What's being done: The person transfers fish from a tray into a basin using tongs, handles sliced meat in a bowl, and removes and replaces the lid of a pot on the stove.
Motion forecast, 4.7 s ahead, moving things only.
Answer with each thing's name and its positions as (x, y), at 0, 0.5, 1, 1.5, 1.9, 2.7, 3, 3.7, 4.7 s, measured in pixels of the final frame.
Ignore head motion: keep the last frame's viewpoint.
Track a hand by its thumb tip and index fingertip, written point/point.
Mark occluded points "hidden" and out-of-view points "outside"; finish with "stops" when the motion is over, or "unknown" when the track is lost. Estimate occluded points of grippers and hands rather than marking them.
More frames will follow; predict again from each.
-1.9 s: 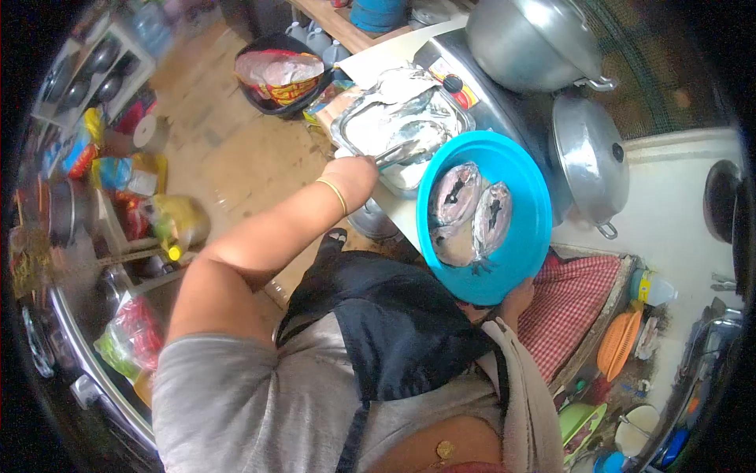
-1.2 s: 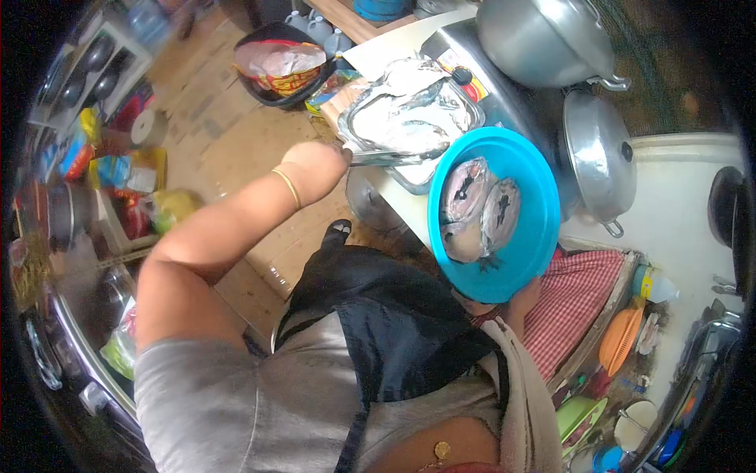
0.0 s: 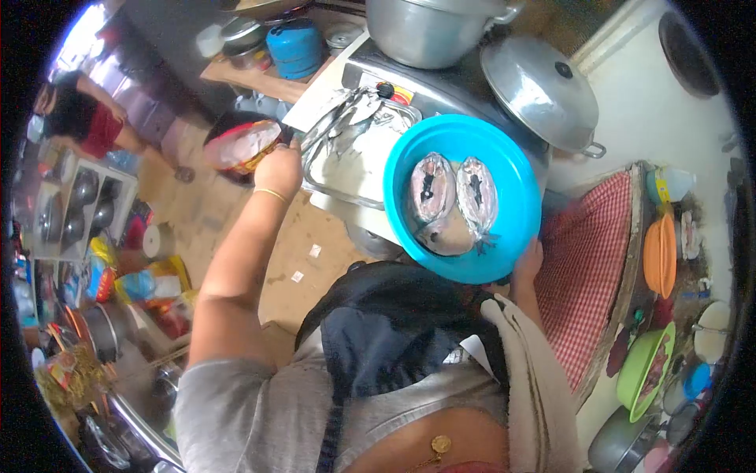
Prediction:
metal tongs with red handle: (321, 128) (422, 188) (461, 244) (466, 241) (474, 242) (455, 226) (461, 217) (327, 183) (326, 189)
split fish: (476, 196) (476, 196) (476, 196) (476, 196) (476, 196) (479, 193) (482, 185) (329, 151) (361, 161)
left hand: (292, 156)/(292, 148) (387, 225)/(382, 215) (458, 252)/(445, 261) (462, 243)/(450, 259) (472, 251)/(462, 260) (448, 247)/(438, 247) (441, 251)/(436, 246) (302, 225)/(302, 219) (312, 216)/(305, 209)

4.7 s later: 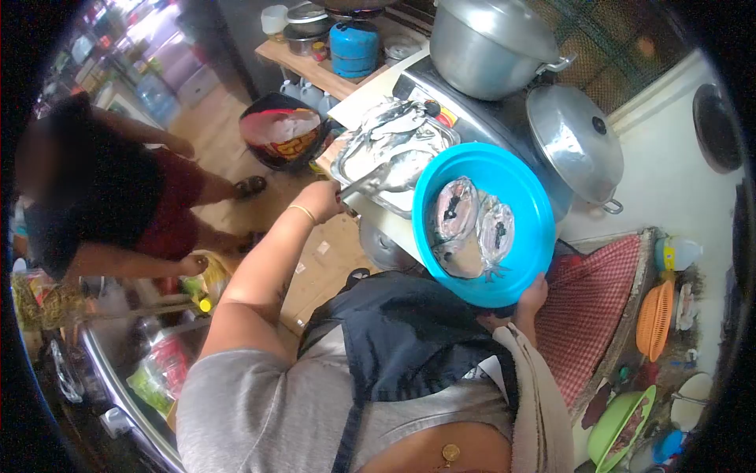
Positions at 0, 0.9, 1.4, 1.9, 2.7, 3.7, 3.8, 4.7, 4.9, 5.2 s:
metal tongs with red handle: (360, 184) (383, 186) (384, 189) (367, 115) (374, 137) (385, 130) (386, 135) (477, 245) (480, 238) (486, 254)
split fish: (396, 169) (393, 160) (397, 157) (393, 116) (407, 128) (411, 129) (412, 130) (443, 145) stops
left hand: (341, 206)/(335, 198) (348, 209)/(348, 204) (345, 209)/(349, 206) (328, 139)/(326, 134) (349, 168)/(344, 151) (361, 158)/(355, 150) (361, 167)/(356, 157) (469, 251)/(451, 258) (473, 246)/(460, 250) (477, 259)/(465, 261)

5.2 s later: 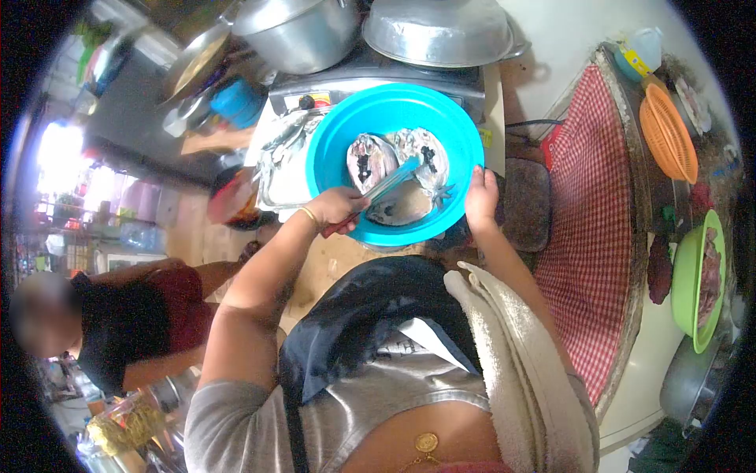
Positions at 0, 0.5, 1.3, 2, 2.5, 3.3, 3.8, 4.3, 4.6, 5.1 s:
blue plastic basin: (396, 164) (395, 164) (394, 163) (400, 163) (396, 162) (414, 160) (410, 160) (404, 163) (398, 163) (406, 162)
metal tongs with red handle: (380, 190) (363, 177) (246, 180) (266, 213) (287, 187) (290, 193) (292, 186) (280, 192) (236, 182) (247, 149)
split fish: (425, 160) (417, 159) (303, 132) (274, 179) (275, 168) (273, 173) (283, 169) (276, 166) (255, 155) (268, 136)
left hand: (370, 201)/(368, 210) (343, 218)/(344, 206) (240, 229)/(238, 217) (250, 247)/(245, 239) (281, 218)/(278, 214) (278, 225)/(280, 220) (279, 220)/(279, 216) (269, 229)/(268, 228) (228, 214)/(227, 207) (234, 190)/(235, 188)
right hand: (477, 169)/(472, 176) (478, 167)/(474, 175) (477, 167)/(473, 177) (484, 167)/(479, 179) (473, 162)/(468, 173) (485, 168)/(489, 175) (487, 167)/(487, 171) (485, 167)/(479, 169) (479, 167)/(472, 169) (488, 172)/(485, 172)

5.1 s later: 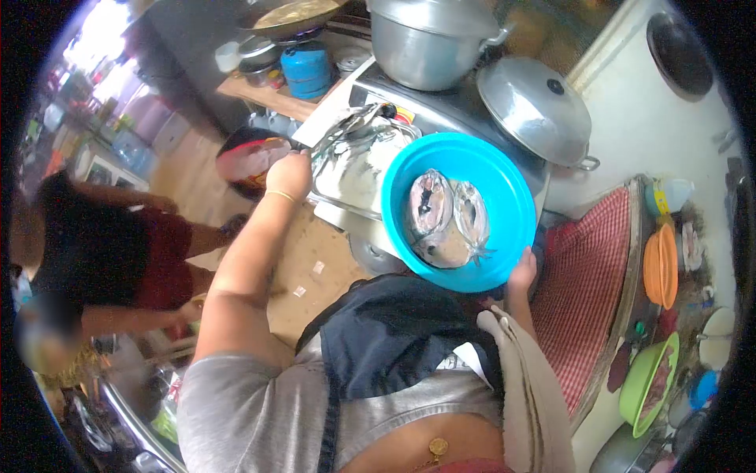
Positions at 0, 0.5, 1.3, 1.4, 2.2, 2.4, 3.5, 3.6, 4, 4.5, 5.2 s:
metal tongs with red handle: (337, 131) (338, 142) (440, 234) (434, 224) (429, 225) (428, 227) (414, 204) (417, 206) (413, 235) (434, 242) (431, 185)
split fish: (358, 128) (362, 131) (384, 137) (384, 137) (384, 137) (384, 137) hidden hidden hidden hidden hidden
split fish: hidden hidden hidden hidden hidden hidden (450, 251) (450, 251) (455, 252) (464, 259) (482, 186)
left hand: (302, 166)/(302, 163) (306, 181)/(300, 167) (423, 248)/(411, 259) (416, 246)/(398, 249) (401, 258)/(394, 242) (400, 257)/(395, 238) (377, 232)/(374, 219) (384, 233)/(380, 219) (383, 238)/(377, 226) (400, 238)/(397, 230) (387, 198)/(390, 188)

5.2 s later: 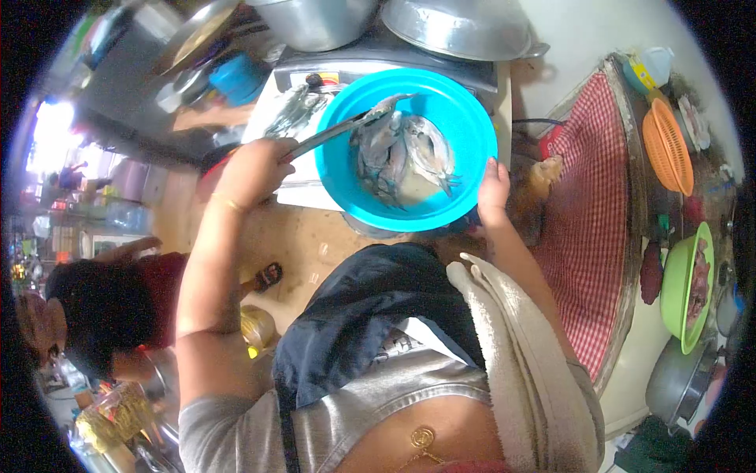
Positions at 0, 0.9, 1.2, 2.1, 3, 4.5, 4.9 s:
metal tongs with red handle: (331, 134) (324, 154) (321, 152) (242, 144) (280, 163) (255, 161) (273, 175)
split fish: (382, 111) (365, 132) (358, 129) (277, 102) (297, 154) (280, 147) (289, 152)
left hand: (290, 165)/(291, 154) (292, 186)/(297, 178) (296, 191)/(293, 184) (234, 193)/(233, 175) (270, 193)/(274, 194) (244, 198)/(243, 196) (271, 209)/(265, 204)

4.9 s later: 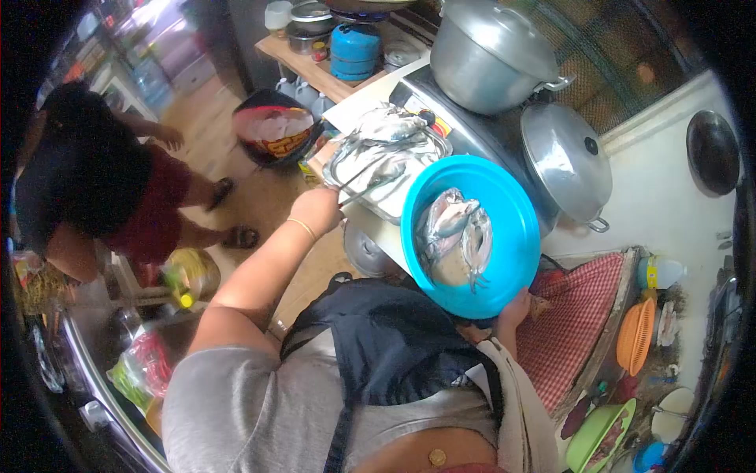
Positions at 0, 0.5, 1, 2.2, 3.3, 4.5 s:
metal tongs with red handle: (360, 183) (362, 175) (384, 166) (365, 134) (449, 230) (375, 207)
split fish: (452, 218) (452, 218) (452, 218) (452, 218) (464, 215) (395, 194)
split fish: (387, 174) (397, 163) (402, 135) (392, 138) (392, 148) (392, 148)
left hand: (338, 211)/(332, 201) (331, 202)/(329, 194) (363, 193)/(359, 184) (327, 156)/(330, 148) (415, 247)/(410, 239) (339, 225)/(337, 215)
right hand: (525, 287)/(519, 286) (523, 287)/(518, 289) (522, 286)/(517, 288) (525, 287)/(515, 288) (522, 288)/(511, 288) (529, 295)/(529, 298)

